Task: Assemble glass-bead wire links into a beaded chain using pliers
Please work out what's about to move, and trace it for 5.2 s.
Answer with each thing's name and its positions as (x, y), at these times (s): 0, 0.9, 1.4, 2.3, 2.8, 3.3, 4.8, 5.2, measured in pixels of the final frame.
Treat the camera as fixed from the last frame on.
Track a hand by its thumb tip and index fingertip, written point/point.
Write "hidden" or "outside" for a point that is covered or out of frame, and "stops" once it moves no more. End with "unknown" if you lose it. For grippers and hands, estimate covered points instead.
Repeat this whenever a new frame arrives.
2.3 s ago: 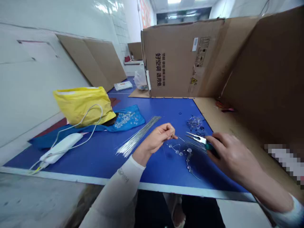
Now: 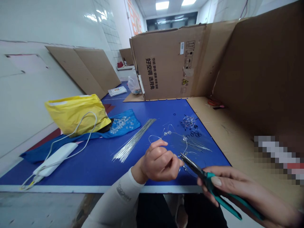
green-handled pliers: (206, 178) (212, 179) (217, 181) (210, 165) (209, 162) (206, 155) (205, 177) (205, 176)
beaded wire loop: (173, 139) (176, 141) (179, 142) (178, 142) (180, 143) (178, 144) (174, 139) (174, 139)
left hand: (180, 156)/(174, 163) (183, 160)/(179, 166) (175, 153)/(178, 157) (177, 155)/(178, 157) (175, 152)/(179, 157) (177, 149)/(175, 153) (178, 153)/(174, 161) (179, 152)/(174, 161)
right hand: (210, 179)/(201, 185) (215, 179)/(206, 188) (220, 188)/(210, 176) (212, 174)/(206, 161) (214, 165)/(209, 164) (217, 171)/(204, 164) (206, 179)/(203, 187) (206, 179)/(209, 192)

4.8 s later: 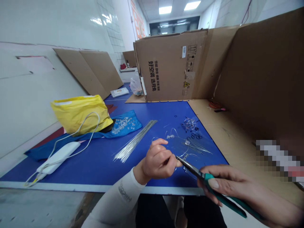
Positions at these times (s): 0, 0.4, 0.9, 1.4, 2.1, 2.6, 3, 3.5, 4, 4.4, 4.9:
green-handled pliers: (205, 178) (205, 178) (206, 177) (218, 163) (240, 149) stops
left hand: (179, 154)/(174, 162) (180, 154)/(174, 162) (180, 154)/(176, 161) (170, 141)/(169, 145) (167, 130)/(167, 137) (167, 134)/(167, 140) (167, 133)/(169, 137) (167, 130)/(168, 136) (167, 129)/(172, 131) (172, 135)/(173, 130) (171, 132)/(176, 135)
right hand: (206, 180)/(203, 189) (206, 180)/(209, 193) (206, 179)/(208, 192) (221, 163)/(217, 161) (231, 147)/(233, 145) (182, 145)/(176, 139) (183, 142)/(176, 141) (181, 137)/(176, 137) (182, 133)/(180, 136) (182, 133)/(180, 135) (180, 135)/(179, 138)

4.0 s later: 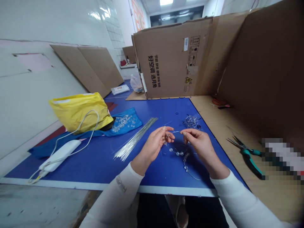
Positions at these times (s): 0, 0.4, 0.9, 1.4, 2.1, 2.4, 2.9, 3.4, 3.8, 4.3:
beaded wire loop: (175, 144) (175, 144) (175, 145) (175, 145) (173, 141) (174, 142) (174, 142) (179, 133) (179, 133) (175, 130)
left hand: (167, 127)/(173, 130) (172, 134)/(174, 128) (172, 131)/(176, 134) (174, 133)/(177, 134) (169, 130)/(167, 131) (170, 130)/(170, 132) (168, 129)/(171, 130) (168, 127)/(170, 129) (168, 127)/(170, 129) (166, 127)/(165, 126)
right hand: (182, 132)/(180, 134) (183, 132)/(181, 134) (181, 134)/(180, 136) (180, 135)/(179, 138) (183, 132)/(179, 137) (183, 132)/(181, 137) (185, 131)/(183, 135) (190, 126)/(190, 128) (190, 127)/(189, 129) (189, 126)/(182, 131)

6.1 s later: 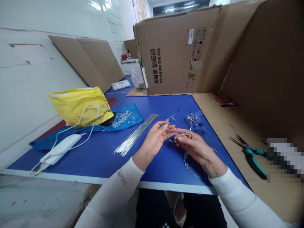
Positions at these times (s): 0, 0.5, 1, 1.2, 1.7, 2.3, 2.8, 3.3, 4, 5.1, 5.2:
beaded wire loop: (178, 125) (175, 123) (175, 122) (175, 123) (177, 124) (177, 125) (179, 127) (179, 127) (174, 133) (173, 141) (173, 141)
left hand: (168, 125)/(168, 124) (165, 123)/(164, 121) (165, 123)/(164, 121) (165, 123)/(164, 121) (167, 124)/(166, 122) (168, 124)/(167, 123) (171, 127)/(171, 124) (170, 126)/(170, 126) (166, 123)/(169, 124) (172, 127)/(173, 127) (172, 128)/(174, 127)
right hand: (178, 138)/(176, 131) (186, 129)/(182, 129) (187, 127)/(182, 129) (182, 132)/(181, 132) (178, 136)/(177, 138) (178, 135)/(176, 137) (188, 124)/(183, 128) (187, 127)/(182, 129) (185, 129)/(180, 132) (184, 128)/(175, 135) (183, 128)/(176, 134)

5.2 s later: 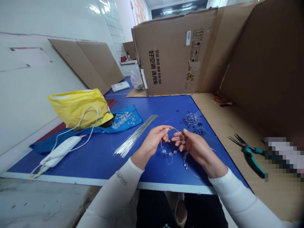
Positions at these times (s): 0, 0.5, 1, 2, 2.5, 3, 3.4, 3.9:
beaded wire loop: (172, 142) (174, 141) (175, 139) (167, 129) stops
left hand: (171, 128)/(173, 128) (170, 128)/(172, 129) (170, 127)/(170, 129) (158, 119)/(159, 119) (158, 120)/(160, 120) stops
right hand: (182, 129)/(175, 135) (183, 128)/(177, 133) (185, 127)/(179, 132) (187, 139)/(185, 141) (184, 145)/(185, 148) (187, 136)/(186, 139) (191, 132)/(191, 135) (184, 138)/(184, 139)

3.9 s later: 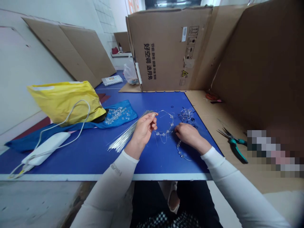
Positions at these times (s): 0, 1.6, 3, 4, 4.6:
beaded wire loop: (164, 124) (163, 123) (169, 140) (171, 136) (168, 140)
left hand: (156, 114)/(157, 114) (156, 114)/(156, 114) (169, 125)/(169, 127) (167, 125)/(171, 124) (167, 127)/(170, 127)
right hand: (179, 132)/(178, 133) (180, 128)/(180, 129) (172, 126)/(173, 129) (175, 121)/(177, 124) (169, 127)/(171, 128)

